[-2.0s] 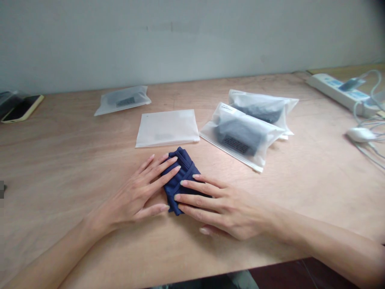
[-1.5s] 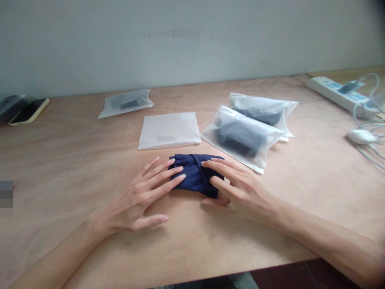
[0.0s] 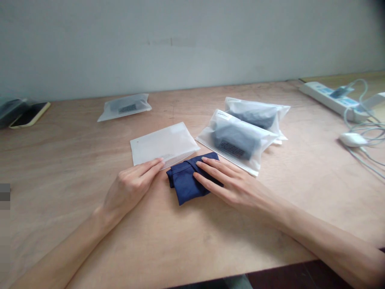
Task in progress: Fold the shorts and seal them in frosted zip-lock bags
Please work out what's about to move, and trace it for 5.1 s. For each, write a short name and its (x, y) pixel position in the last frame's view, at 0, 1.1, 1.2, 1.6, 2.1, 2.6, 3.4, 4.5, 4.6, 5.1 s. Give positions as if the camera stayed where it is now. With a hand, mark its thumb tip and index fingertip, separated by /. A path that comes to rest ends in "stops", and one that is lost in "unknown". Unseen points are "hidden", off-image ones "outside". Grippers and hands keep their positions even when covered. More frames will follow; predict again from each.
navy blue shorts: (192, 178) (184, 201) (185, 198) (189, 187) (192, 180) (195, 173) (193, 171) (187, 159) (188, 158) (186, 155)
plain frosted zip-lock bag: (164, 146) (183, 153) (186, 153) (187, 151) (185, 152) (188, 156) (190, 160) (186, 157) stops
left hand: (155, 173)/(165, 165) (165, 186)/(179, 179) (166, 182)/(176, 177) (165, 179)/(174, 177) (170, 183)/(174, 184) (171, 188)/(174, 192) (176, 197)/(179, 201) (161, 181)/(161, 187) (160, 181)/(160, 187) (161, 178)/(164, 183)
right hand: (213, 186)/(197, 175) (202, 194)/(185, 182) (203, 192)/(186, 180) (208, 185)/(192, 171) (209, 180)/(194, 166) (212, 180)/(193, 166) (210, 183)/(188, 167) (210, 183)/(196, 171) (211, 182)/(197, 168) (216, 183)/(205, 177)

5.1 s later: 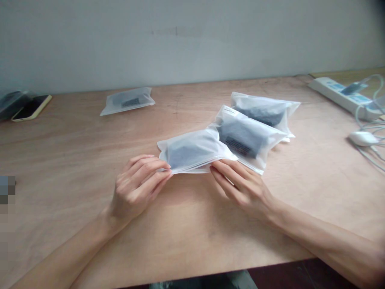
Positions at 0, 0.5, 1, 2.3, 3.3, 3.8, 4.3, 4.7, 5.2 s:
navy blue shorts: (191, 151) (188, 151) (181, 155) (165, 164) (185, 143) (183, 144) (169, 144) (147, 130) (131, 120)
plain frosted zip-lock bag: (193, 151) (189, 153) (182, 156) (166, 165) (187, 143) (184, 144) (170, 144) (148, 130) (132, 121)
left hand: (166, 174)/(169, 178) (161, 171)/(162, 175) (163, 175)/(163, 181) (186, 197)/(192, 199) (159, 162)/(158, 165) (155, 166)/(154, 168) (183, 195)/(187, 162) (158, 162)/(159, 140) (135, 142)/(134, 129)
right hand: (222, 180)/(210, 174) (221, 170)/(213, 167) (218, 170)/(216, 171) (211, 200)/(197, 198) (235, 162)/(222, 165) (229, 161)/(218, 159) (219, 168)/(208, 162) (217, 172)/(206, 166) (215, 174)/(204, 167)

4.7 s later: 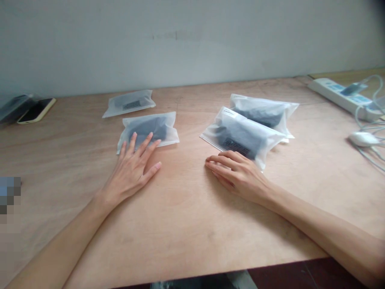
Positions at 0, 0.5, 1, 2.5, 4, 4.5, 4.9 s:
navy blue shorts: (147, 132) (132, 122) stops
plain frosted zip-lock bag: (149, 132) (134, 123) stops
frosted zip-lock bag with label: (241, 137) (241, 137) (241, 138) (184, 160) (179, 162) (183, 158) (189, 156)
navy blue shorts: (239, 137) (239, 137) (239, 138) (184, 160) (181, 160) (185, 157) (188, 155)
left hand: (158, 163)/(160, 141) (136, 144)/(135, 131) (148, 154)/(148, 134) (172, 182)/(181, 158) (203, 187)/(206, 189) (189, 180)/(189, 181) (166, 173)/(168, 175)
right hand: (216, 173)/(206, 167) (215, 175)/(204, 168) (221, 163)/(214, 146) (215, 180)/(208, 175) (217, 188)/(211, 192) (226, 180)/(221, 186) (229, 176)/(229, 183)

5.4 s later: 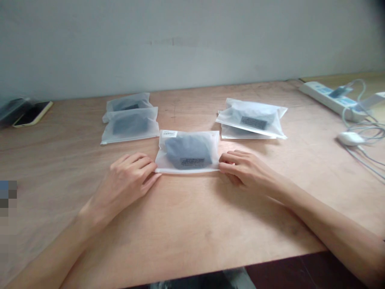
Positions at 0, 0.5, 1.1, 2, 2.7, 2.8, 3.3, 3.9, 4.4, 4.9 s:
frosted zip-lock bag with label: (188, 152) (191, 152) (193, 155) (194, 155) (192, 154) (189, 147) (192, 139) (191, 130) stops
navy blue shorts: (188, 152) (189, 152) (190, 158) (194, 165) (193, 189) (194, 176) (196, 197) (201, 183) (208, 176) (209, 175)
left hand: (161, 171)/(156, 171) (166, 172)/(169, 175) (174, 180)/(179, 178) (178, 181)/(184, 160) (174, 175)/(178, 160) (171, 173)/(176, 164) (175, 177)/(177, 156) (168, 172)/(178, 153) (175, 191)/(181, 189) (180, 203)/(190, 191)
right hand: (228, 171)/(228, 177) (218, 181)/(209, 177) (199, 198)/(194, 172) (202, 192)/(202, 182) (210, 197)/(207, 200) (211, 183)/(207, 184) (211, 218)/(208, 217) (217, 181)/(206, 171) (222, 155)/(219, 143) (220, 162)/(219, 143)

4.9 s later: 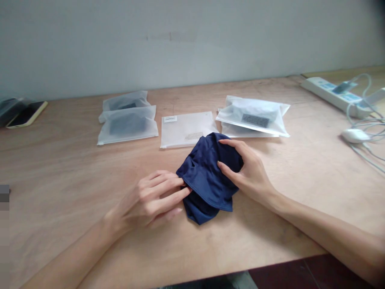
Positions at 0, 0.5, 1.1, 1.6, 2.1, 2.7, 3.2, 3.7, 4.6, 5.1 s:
navy blue shorts: (209, 176) (208, 173) (201, 172) (193, 166) (191, 164) (190, 163) (191, 175) (196, 202) (194, 198) (195, 197)
left hand: (180, 206)/(189, 193) (182, 204)/(189, 186) (171, 192)/(176, 190) (153, 170)/(142, 178) (146, 161)/(148, 151) (144, 153)/(140, 151) (109, 210)/(113, 201) (131, 208)/(149, 203) (175, 193)/(178, 158) (174, 230)/(189, 177)
right hand: (221, 162)/(219, 142) (204, 201)/(204, 184) (230, 164)/(217, 153) (238, 154)/(235, 138) (226, 148)/(230, 139) (235, 140)/(238, 139) (260, 153)/(254, 151) (248, 224)/(230, 222) (208, 190)/(201, 156) (208, 203)/(201, 159)

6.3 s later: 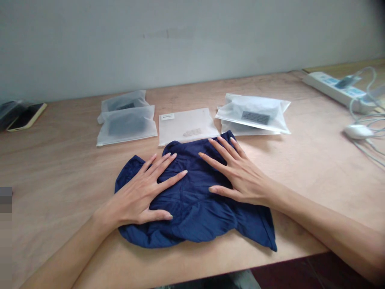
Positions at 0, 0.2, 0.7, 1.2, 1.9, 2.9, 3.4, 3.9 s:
navy blue shorts: (194, 193) (194, 192) (194, 191) (194, 191) (193, 192) (192, 188) (193, 196) (191, 173)

